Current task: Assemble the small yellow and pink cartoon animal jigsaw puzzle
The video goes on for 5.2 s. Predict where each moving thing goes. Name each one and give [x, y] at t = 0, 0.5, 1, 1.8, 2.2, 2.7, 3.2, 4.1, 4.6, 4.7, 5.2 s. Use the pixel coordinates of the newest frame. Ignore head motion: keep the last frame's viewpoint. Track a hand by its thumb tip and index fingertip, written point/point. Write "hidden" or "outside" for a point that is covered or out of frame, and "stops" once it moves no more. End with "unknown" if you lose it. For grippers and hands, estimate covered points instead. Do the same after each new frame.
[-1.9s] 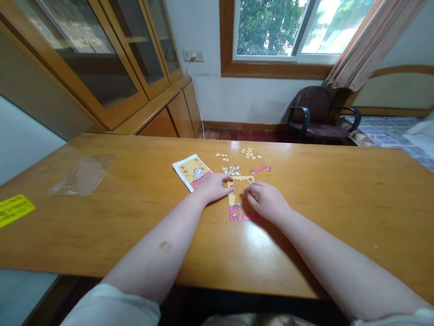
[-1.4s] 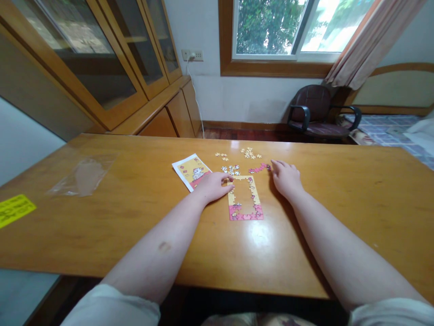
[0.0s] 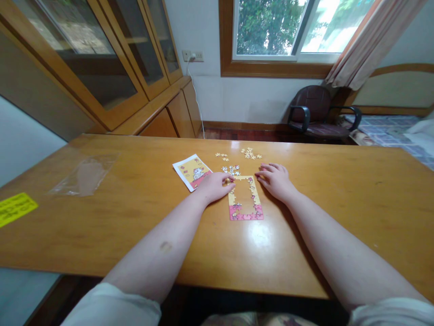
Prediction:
pink patterned puzzle piece: [256, 175] [259, 180] [259, 186] [248, 202] [251, 199] [251, 203] [252, 201] [251, 205] stops
right hand: [259, 178]/[256, 175] [260, 179]/[259, 179] [259, 187]/[261, 187] [253, 200]/[247, 204] [256, 200]/[250, 202] [259, 208]/[251, 208] [256, 208]/[256, 206] [258, 206]/[255, 208] [256, 206]/[253, 209] [256, 207]/[253, 209] [257, 198]/[256, 200]

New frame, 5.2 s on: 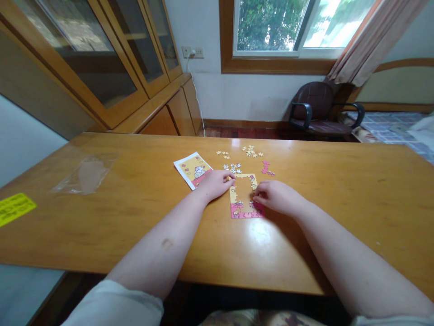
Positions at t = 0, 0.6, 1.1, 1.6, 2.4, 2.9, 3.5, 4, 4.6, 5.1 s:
pink and white puzzle piece: [272, 173] [271, 176] [262, 182] [245, 202] stops
left hand: [234, 181]/[235, 182] [237, 193]/[237, 193] [238, 193]/[238, 193] [236, 199]/[239, 200] [240, 202]/[241, 202] [241, 203]/[242, 203] [236, 186]/[235, 187] [231, 178]/[232, 178] [233, 180]/[234, 179] [229, 175]/[231, 177]
right hand: [258, 196]/[258, 198] [271, 175]/[272, 178] [266, 184]/[266, 185] [249, 201]/[249, 205] [251, 198]/[251, 201] [250, 203]/[251, 204] [247, 204]/[243, 207] [251, 189]/[248, 188] [268, 175]/[265, 171] [264, 171]/[268, 162]

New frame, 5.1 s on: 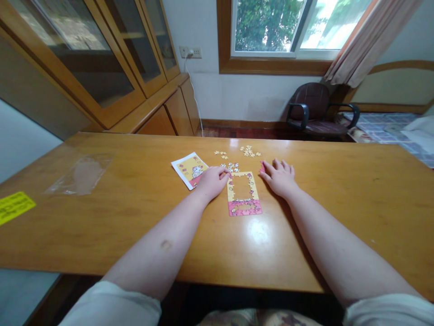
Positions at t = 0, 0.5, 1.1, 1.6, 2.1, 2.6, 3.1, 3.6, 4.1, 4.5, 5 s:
pink puzzle piece: [267, 166] [270, 169] [280, 177] [250, 206] [252, 210] [251, 208] [251, 208] [253, 208] [255, 206] [253, 206] [252, 210]
right hand: [262, 171]/[266, 162] [272, 170]/[273, 170] [281, 180]/[284, 182] [257, 209]/[255, 209] [258, 216]/[257, 217] [256, 219]/[256, 217] [257, 218]/[258, 216] [255, 219]/[254, 211] [257, 214]/[256, 208] [256, 212]/[255, 206] [256, 212]/[254, 212]

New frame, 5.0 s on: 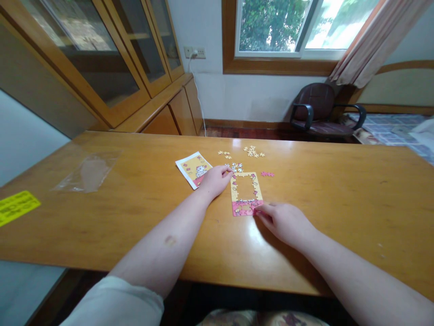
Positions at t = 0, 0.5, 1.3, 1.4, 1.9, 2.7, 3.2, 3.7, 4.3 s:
pink puzzle piece: [271, 175] [271, 175] [271, 175] [271, 175] [270, 174] [269, 198] [272, 198] [243, 213] [245, 214]
right hand: [259, 212]/[257, 212] [259, 212]/[257, 212] [257, 214]/[254, 209] [258, 210]/[255, 206] [270, 186]/[270, 174] [271, 196]/[270, 198] [275, 199]/[273, 201] [247, 215]/[247, 216] [248, 219]/[247, 216]

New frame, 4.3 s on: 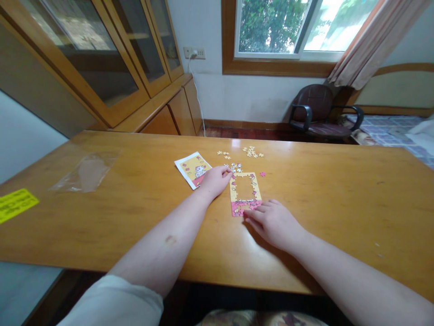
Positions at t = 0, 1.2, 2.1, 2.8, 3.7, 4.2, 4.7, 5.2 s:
pink puzzle piece: [262, 175] [262, 175] [262, 175] [262, 175] [274, 187] [267, 193] [252, 207] [259, 210]
right hand: [247, 219]/[246, 216] [243, 227]/[241, 212] [242, 229]/[240, 212] [266, 186]/[267, 173] [278, 188]/[274, 190] [268, 197]/[270, 195] [255, 207]/[255, 204] [262, 213]/[260, 216]

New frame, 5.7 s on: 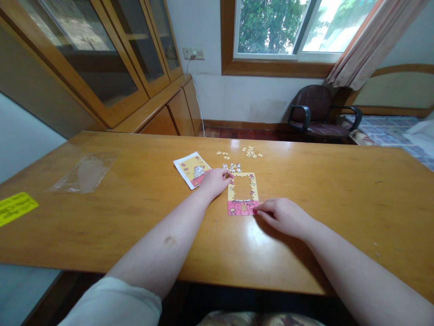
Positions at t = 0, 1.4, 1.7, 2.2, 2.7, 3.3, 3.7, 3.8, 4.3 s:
pink puzzle piece: [255, 210] [245, 209] stops
left hand: [231, 179]/[231, 179] [231, 179]/[231, 179] [231, 179]/[231, 179] [231, 179]/[232, 178] [224, 173]/[226, 170] [221, 172]/[222, 171] [223, 174]/[226, 172] stops
right hand: [259, 213]/[254, 215] [247, 213]/[244, 213] [247, 214]/[244, 213] [249, 213]/[246, 207] [254, 205]/[249, 201] [235, 166]/[231, 166] [239, 166]/[236, 166] [246, 162]/[242, 162] [237, 168]/[233, 167]

